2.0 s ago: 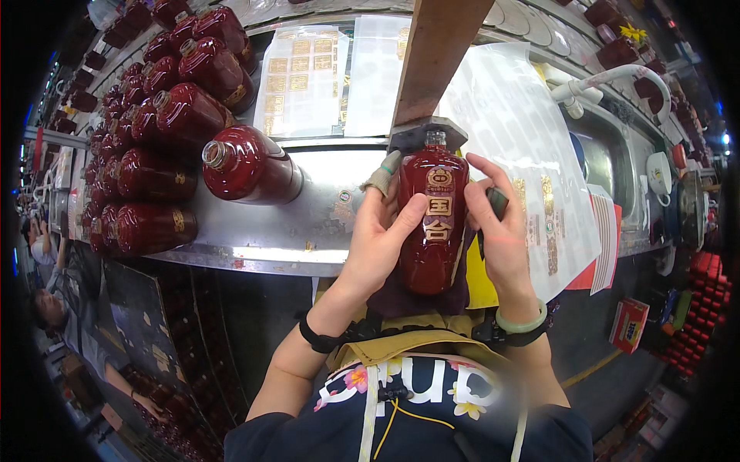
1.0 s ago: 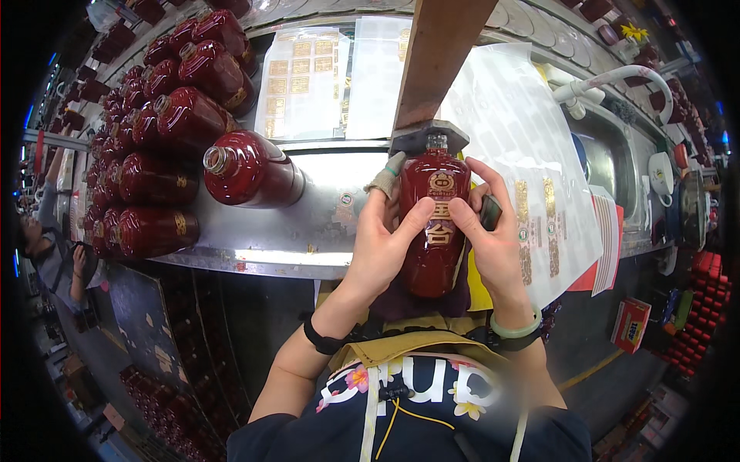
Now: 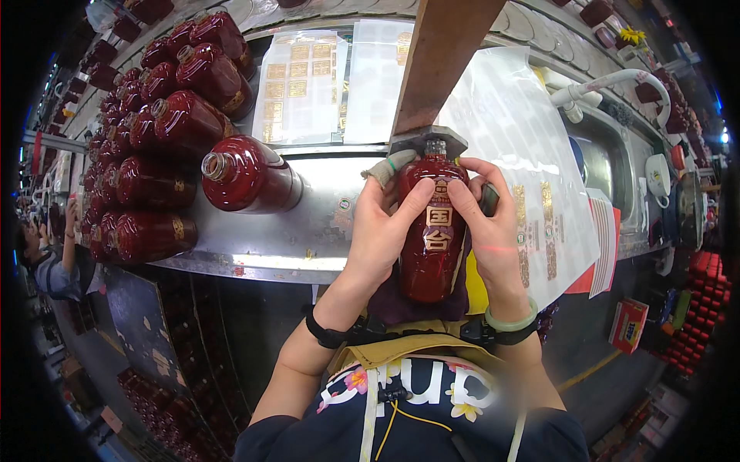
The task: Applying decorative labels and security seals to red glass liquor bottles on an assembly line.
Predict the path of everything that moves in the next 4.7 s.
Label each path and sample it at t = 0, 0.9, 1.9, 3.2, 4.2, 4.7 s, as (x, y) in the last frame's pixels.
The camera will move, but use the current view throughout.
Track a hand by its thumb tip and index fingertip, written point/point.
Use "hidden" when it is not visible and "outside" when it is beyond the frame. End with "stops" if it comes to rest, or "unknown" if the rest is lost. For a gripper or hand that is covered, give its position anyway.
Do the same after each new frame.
dark green scraper card: (488, 200) (490, 199) (487, 198) (486, 180) (485, 226) (443, 186)
left hand: (429, 182)/(414, 156) (426, 182)/(409, 157) (429, 180)/(414, 157) (431, 173)/(426, 154) (427, 223)/(404, 170) (366, 195)/(407, 170)
right hand: (446, 184)/(457, 165) (450, 186)/(457, 165) (446, 185)/(455, 161) (446, 174)/(450, 168) (443, 231)/(469, 173) (475, 193)/(467, 162)

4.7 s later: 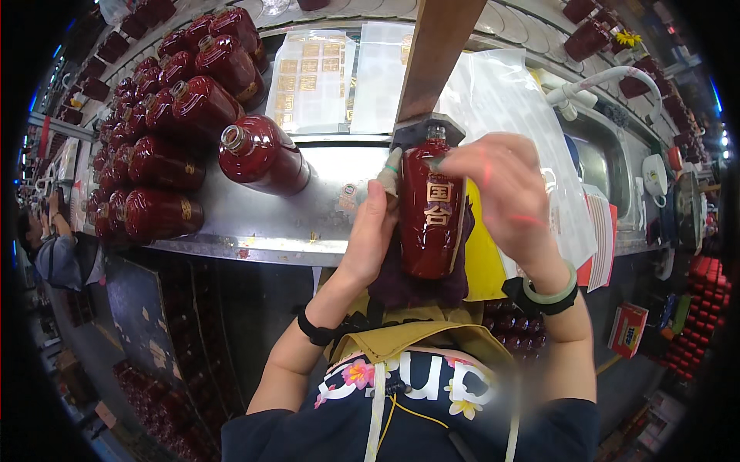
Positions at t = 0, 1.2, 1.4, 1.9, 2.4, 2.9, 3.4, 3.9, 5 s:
dark green scraper card: (443, 165) (522, 194) (513, 192) (496, 198) (482, 211) (482, 212) (483, 211) (482, 198) hidden
left hand: (371, 176)/(410, 158) (441, 276)/(437, 220) (449, 273)/(453, 221) (427, 202)/(399, 155) (430, 203)/(401, 152) (429, 206)/(400, 155) (430, 208)/(401, 155) (439, 226)/(434, 192) (354, 191)/(370, 159)
right hand: (472, 173)/(464, 142) (524, 194)/(543, 171) (524, 188)/(530, 164) (498, 189)/(505, 171) (444, 208)/(465, 197) (443, 216)/(466, 200) (448, 208)/(466, 196) (460, 184)/(462, 188) (433, 270)/(415, 260)

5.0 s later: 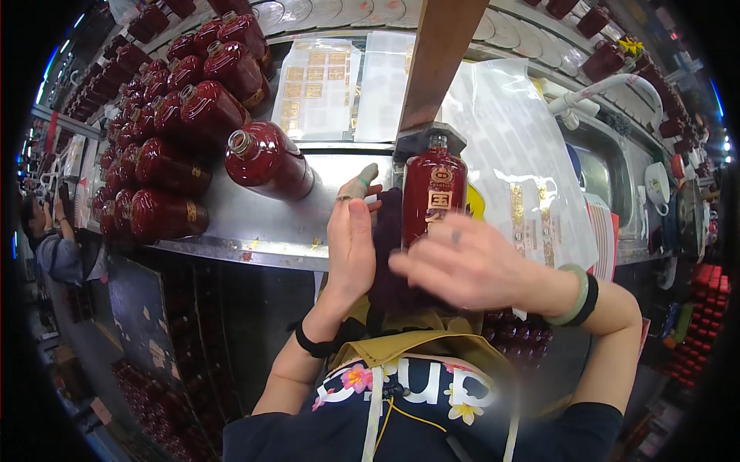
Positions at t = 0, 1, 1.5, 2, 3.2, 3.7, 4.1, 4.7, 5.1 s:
dark green scraper card: hidden (502, 189) (507, 197) hidden (572, 171) (587, 169) (578, 177) (501, 270) (495, 253)
gold band label with round green emblem: (547, 225) hidden hidden hidden (548, 200) (553, 160) (478, 185) (437, 280) (429, 245)
left hand: (351, 199)/(369, 168) (448, 288)/(454, 231) (456, 276)/(440, 187) (348, 203)/(383, 153) (318, 209)/(366, 168) (402, 208)/(382, 151) (467, 205)/(465, 161) (422, 284)/(426, 255) (401, 246)/(398, 228)
right hand: (429, 277)/(411, 267) (507, 175)/(509, 161) (518, 184)/(518, 169) (435, 244)/(417, 229) (550, 180)/(565, 167) (569, 162)/(574, 156) (550, 160)/(551, 161) (462, 297)/(468, 282) (461, 253)/(471, 250)

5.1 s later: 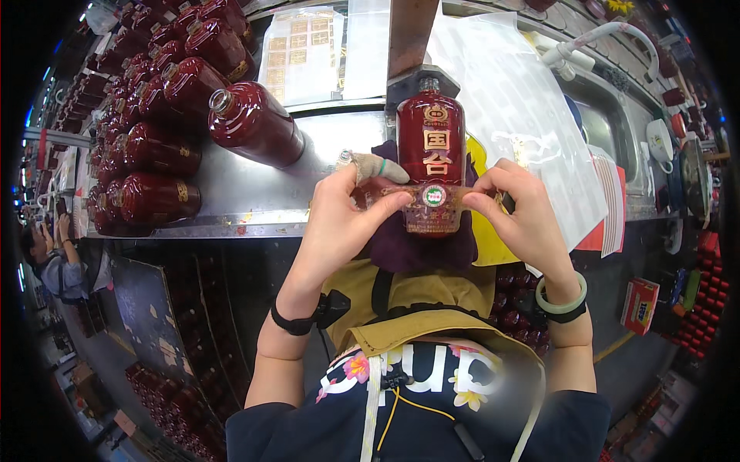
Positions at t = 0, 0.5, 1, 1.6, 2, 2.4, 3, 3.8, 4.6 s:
dark green scraper card: (505, 201) (497, 195) (497, 194) (497, 193) (497, 193) (497, 194) (500, 192) (499, 190) (495, 184)
left hand: (403, 198)/(398, 180) (407, 190)/(400, 170) (404, 189)/(398, 168) (406, 190)/(396, 169) (406, 191)/(397, 170) (406, 190)/(397, 170) (426, 192)/(394, 141) (437, 198)/(395, 139) (445, 200)/(399, 138)
right hand: (468, 202)/(479, 199) (465, 193)/(471, 193) (464, 192)/(470, 191) (464, 192)/(472, 193) (464, 192)/(472, 193) (464, 193)/(472, 192) (465, 189)/(470, 190) (465, 194)/(471, 188) (452, 172)/(427, 147)

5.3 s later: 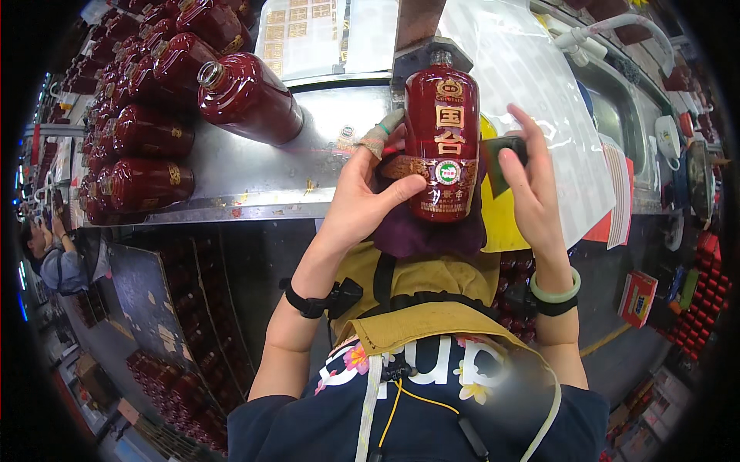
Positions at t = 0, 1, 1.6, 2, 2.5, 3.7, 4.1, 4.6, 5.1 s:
dark green scraper card: (503, 163) (489, 189) (501, 181) (491, 180) (490, 182) (507, 159) (522, 163) (440, 238) (483, 165)
gold band label with round green emblem: (447, 173) (455, 174) (432, 176) (437, 178) (434, 180) (423, 178) (422, 179) (435, 179) (437, 177)
left hand: (430, 185)/(399, 114) (439, 230)/(410, 160) (432, 210)/(423, 159) (424, 211)/(412, 162) (421, 212)/(407, 161) (440, 218)/(449, 162) (430, 213)/(452, 166) (421, 208)/(407, 154) (423, 212)/(426, 164)
right hand: (498, 156)/(510, 110) (435, 216)/(482, 131) (469, 174)/(478, 137) (455, 178)/(468, 136) (455, 175)/(467, 137) (508, 169)/(520, 147) (514, 169)/(529, 153) (468, 245)/(456, 245) (483, 204)/(472, 193)

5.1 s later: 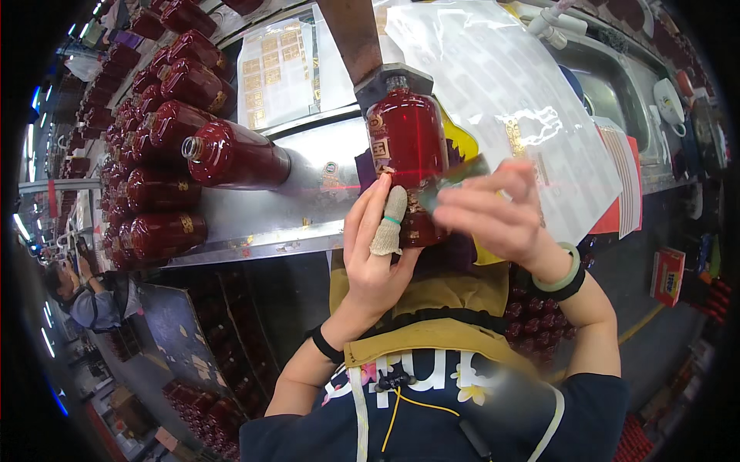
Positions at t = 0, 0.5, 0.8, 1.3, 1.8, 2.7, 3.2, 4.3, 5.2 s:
dark green scraper card: (453, 184) (460, 188) (432, 223) (460, 201) (422, 256) (441, 217) (455, 208) (452, 207) (479, 178)
left hand: (411, 234)/(399, 191) (414, 226)/(431, 196) (416, 232)/(377, 178) (411, 230)/(372, 173) (416, 223)/(367, 166) (414, 230)/(363, 169) (401, 232)/(385, 180) (401, 193)/(391, 164) (413, 232)/(407, 183)
right hand: (461, 222)/(443, 215) (474, 193)/(470, 180) (445, 256)/(426, 253) (464, 235)/(448, 223) (452, 269)/(430, 262) (455, 243)/(438, 245) (463, 207)/(465, 199) (452, 192)/(460, 183) (486, 186)/(486, 171)

